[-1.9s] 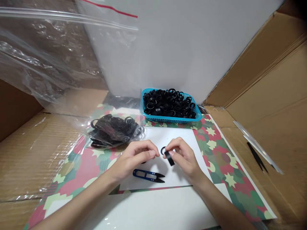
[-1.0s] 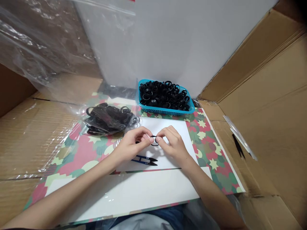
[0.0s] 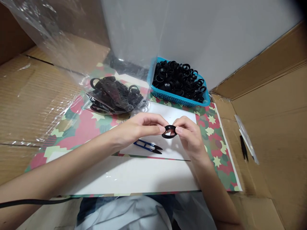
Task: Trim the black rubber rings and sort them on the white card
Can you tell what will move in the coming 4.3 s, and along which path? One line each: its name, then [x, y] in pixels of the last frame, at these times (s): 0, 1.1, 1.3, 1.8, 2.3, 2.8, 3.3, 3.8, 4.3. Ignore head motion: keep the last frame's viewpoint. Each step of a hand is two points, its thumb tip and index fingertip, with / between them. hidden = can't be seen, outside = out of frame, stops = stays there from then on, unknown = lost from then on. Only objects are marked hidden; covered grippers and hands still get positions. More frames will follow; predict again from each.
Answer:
wide black rubber ring: [169, 132] [170, 129] [170, 129] [170, 129] [171, 128] [168, 123] [163, 130] [166, 136] [168, 138]
left hand: [168, 130]/[170, 133] [166, 128]/[168, 128] [167, 129]/[167, 126] [164, 124]/[167, 124] [166, 128]/[166, 124] [164, 122]/[163, 119] [160, 127]/[159, 128] [165, 132]/[165, 134] [161, 132]/[159, 133]
right hand: [175, 128]/[172, 131] [177, 126]/[174, 129] [176, 126]/[174, 128] [174, 125]/[173, 126] [179, 121]/[175, 120] [175, 123]/[173, 121] [164, 129]/[163, 129] [169, 132]/[169, 137] [168, 133]/[169, 138]

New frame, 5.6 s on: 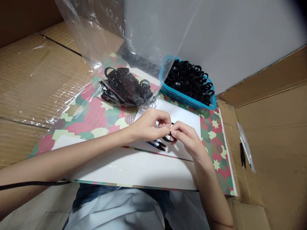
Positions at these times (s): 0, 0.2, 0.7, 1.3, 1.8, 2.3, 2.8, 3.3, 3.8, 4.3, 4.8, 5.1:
wide black rubber ring: [169, 136] [170, 137] [169, 135] [148, 121] hidden hidden hidden hidden hidden hidden hidden hidden
black rubber ring: [171, 126] [171, 126] [171, 126] [171, 126] [171, 126] [175, 122] [178, 125] [177, 130] [176, 131] [159, 138] [162, 145] [163, 143]
small stack of black rubber rings: hidden hidden [149, 128] [149, 128] [149, 123] [152, 125] [154, 122] [151, 124] stops
left hand: [168, 129]/[168, 133] [169, 126]/[169, 131] [171, 120]/[170, 124] [124, 135]/[126, 131] [148, 129]/[147, 122] [153, 131]/[150, 129] [162, 128]/[157, 130] [151, 127]/[148, 129] [161, 131]/[158, 122] [157, 132]/[157, 135] [161, 141]/[162, 144] [157, 137]/[158, 141]
right hand: [171, 133]/[172, 137] [172, 133]/[172, 138] [170, 131]/[171, 136] [155, 117]/[154, 120] [178, 125]/[175, 127] [178, 125]/[178, 127] [182, 128]/[181, 129] [182, 132]/[181, 133] [181, 133]/[179, 134] [166, 135]/[167, 133] [166, 141]/[167, 146] [166, 138]/[167, 144]

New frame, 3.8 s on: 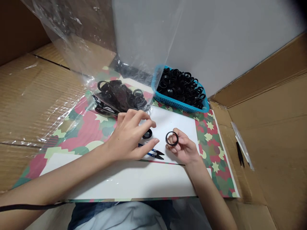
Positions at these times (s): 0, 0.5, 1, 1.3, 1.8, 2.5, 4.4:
black rubber ring: [172, 139] [157, 147] [160, 154] [161, 152] [159, 155] [157, 155] hidden
left hand: [157, 139]/[154, 131] [153, 141]/[154, 144] [157, 151]/[159, 154] [154, 146]/[154, 150] [158, 148]/[149, 152] [151, 150]/[150, 155] [123, 159]/[130, 141]
right hand: [177, 140]/[176, 141] [162, 144]/[164, 141] [163, 149]/[164, 155] [162, 147]/[164, 153] [158, 148]/[161, 154] [158, 151]/[159, 157] [161, 128]/[160, 129]

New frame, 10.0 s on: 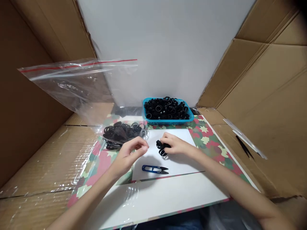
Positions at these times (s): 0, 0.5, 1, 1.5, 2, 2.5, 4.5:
black rubber ring: hidden [170, 154] [174, 160] [174, 160] [180, 148] [183, 149] [183, 149]
black rubber ring: hidden hidden hidden [152, 146] [153, 145] [157, 149] hidden
left hand: [147, 145]/[147, 149] [155, 153]/[155, 144] [158, 151]/[158, 149] [150, 151]/[151, 151] [152, 150]/[153, 151] [154, 150]/[152, 152] unknown
right hand: [166, 147]/[163, 146] [162, 147]/[162, 148] [163, 151]/[161, 148] [172, 139]/[171, 140] [183, 148]/[182, 148] [159, 150]/[165, 155] unknown

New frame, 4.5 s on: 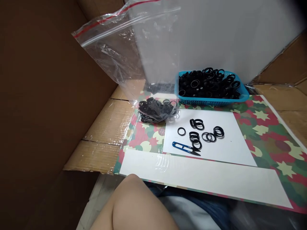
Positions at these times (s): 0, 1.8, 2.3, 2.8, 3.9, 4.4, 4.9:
black rubber ring: hidden hidden hidden hidden [174, 123] [174, 122] [175, 129]

